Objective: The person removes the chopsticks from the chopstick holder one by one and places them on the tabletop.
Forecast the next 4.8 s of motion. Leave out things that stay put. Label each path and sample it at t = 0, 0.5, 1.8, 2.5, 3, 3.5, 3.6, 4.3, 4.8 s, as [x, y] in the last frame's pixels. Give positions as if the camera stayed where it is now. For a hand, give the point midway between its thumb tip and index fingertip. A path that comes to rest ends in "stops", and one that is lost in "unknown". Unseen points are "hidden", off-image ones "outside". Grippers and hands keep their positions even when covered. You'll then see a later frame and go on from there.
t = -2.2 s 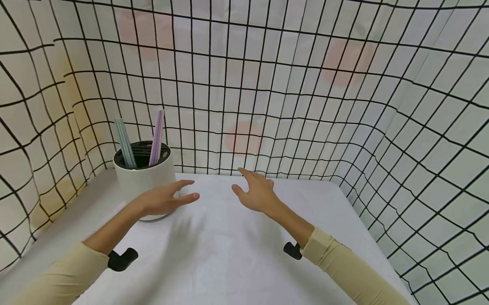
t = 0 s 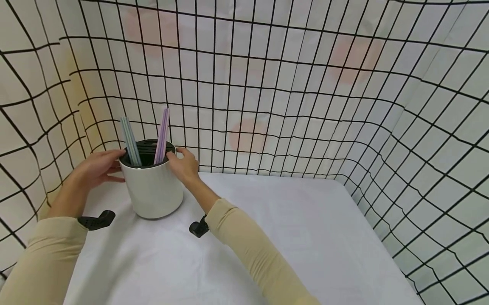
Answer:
white cylindrical chopstick holder: [153, 181] [164, 185] [240, 197] stops
left hand: [133, 152] [143, 155] [224, 168] [228, 165] stops
right hand: [176, 150] [189, 154] [268, 168] [272, 168] [271, 169] [273, 160] [272, 158] [270, 163] [276, 144]

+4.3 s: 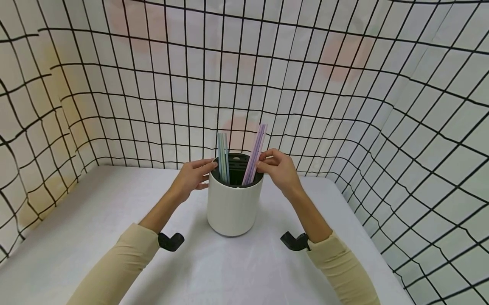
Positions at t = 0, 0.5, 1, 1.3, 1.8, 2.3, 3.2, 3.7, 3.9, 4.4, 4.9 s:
pink chopstick: hidden [262, 142] [286, 134] [303, 155] [329, 189] [340, 226] [340, 232] stops
right hand: [261, 162] [266, 142] [294, 121] [310, 137] [330, 174] [337, 210] [337, 221] [326, 198] [310, 181] [270, 160] [261, 162]

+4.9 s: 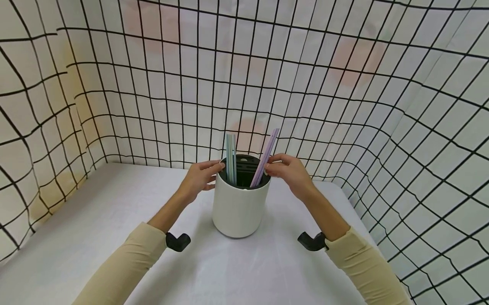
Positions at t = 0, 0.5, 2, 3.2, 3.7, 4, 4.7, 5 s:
purple chopstick: hidden [269, 149] [333, 181] [338, 233] stops
right hand: [269, 164] [271, 157] [336, 167] [336, 222] [336, 223] [336, 218] [293, 166] [278, 161]

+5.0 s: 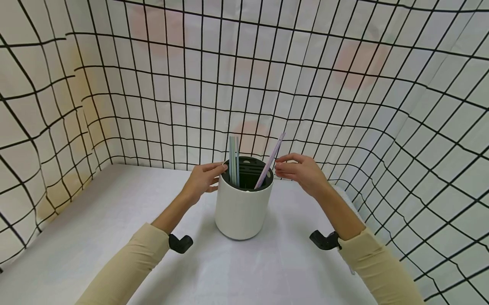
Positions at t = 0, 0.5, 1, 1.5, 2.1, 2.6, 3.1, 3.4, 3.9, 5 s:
purple chopstick: hidden [271, 158] [272, 155] [291, 136] [322, 150] [334, 185] [335, 221] [335, 231] [335, 238] [334, 238]
right hand: [281, 163] [273, 166] [274, 161] [293, 135] [329, 139] [338, 172] [335, 204] [335, 218] [334, 224] [336, 223]

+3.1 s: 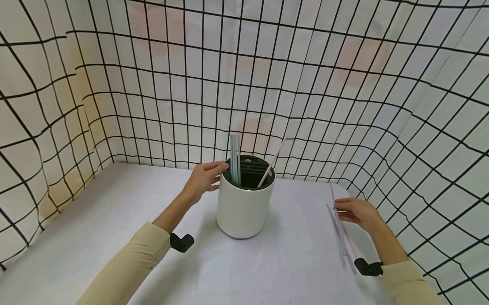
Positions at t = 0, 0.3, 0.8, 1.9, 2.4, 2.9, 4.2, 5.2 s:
purple chopstick: [337, 220] [337, 230] [337, 237] stops
pink chopstick: [272, 161] [272, 161] [272, 161] [272, 161] [272, 161] [272, 161] [273, 158] [322, 157]
right hand: [336, 203] [337, 217] [335, 223] [338, 222] [325, 202] [294, 170] [275, 162] [333, 139]

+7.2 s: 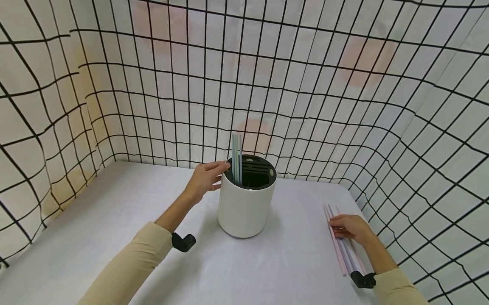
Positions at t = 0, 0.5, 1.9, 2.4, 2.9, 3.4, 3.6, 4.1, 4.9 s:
light blue chopstick: hidden hidden hidden [240, 161] [248, 157] [269, 145] [280, 142] [309, 158] [329, 216]
right hand: [332, 223] [333, 221] [254, 162] [244, 164] [251, 157] [276, 136] [289, 129] [318, 140] [328, 194]

